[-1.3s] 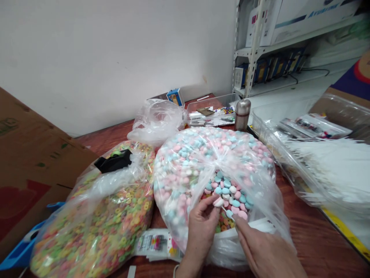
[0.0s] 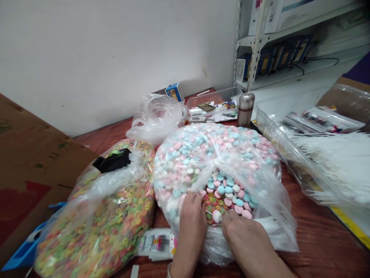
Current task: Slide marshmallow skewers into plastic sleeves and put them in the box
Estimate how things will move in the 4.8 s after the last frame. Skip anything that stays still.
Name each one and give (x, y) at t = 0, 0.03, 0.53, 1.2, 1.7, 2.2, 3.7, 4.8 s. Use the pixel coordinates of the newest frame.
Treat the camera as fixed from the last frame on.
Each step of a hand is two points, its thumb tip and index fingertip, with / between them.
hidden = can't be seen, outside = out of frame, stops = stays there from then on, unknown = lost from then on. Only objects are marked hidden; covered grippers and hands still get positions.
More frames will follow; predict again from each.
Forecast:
white skewer stick with marshmallows: (219, 219) (218, 219) (219, 220) (229, 217) (225, 212) hidden (242, 189) hidden
pink marshmallow: (216, 215) (217, 215) (217, 217) (225, 213) (222, 208) hidden (240, 180) hidden
blue marshmallow: hidden hidden hidden hidden hidden hidden (233, 200) (214, 192)
left hand: (201, 203)/(207, 205) (201, 204)/(206, 205) (203, 206)/(206, 208) (214, 205)/(213, 202) (218, 205)/(211, 198) (229, 204)/(228, 205) (229, 199)/(229, 191) (219, 196)/(214, 186)
right hand: (237, 225)/(227, 226) (237, 226)/(227, 226) (236, 228)/(228, 230) (237, 225)/(235, 232) (240, 228)/(227, 222) unknown

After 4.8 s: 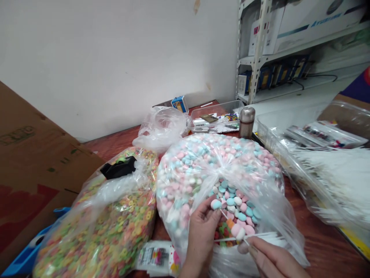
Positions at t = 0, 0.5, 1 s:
blue marshmallow: (216, 204) (220, 206) (222, 211)
left hand: (221, 208)/(216, 197) (226, 211)/(222, 199) (230, 215)/(226, 203)

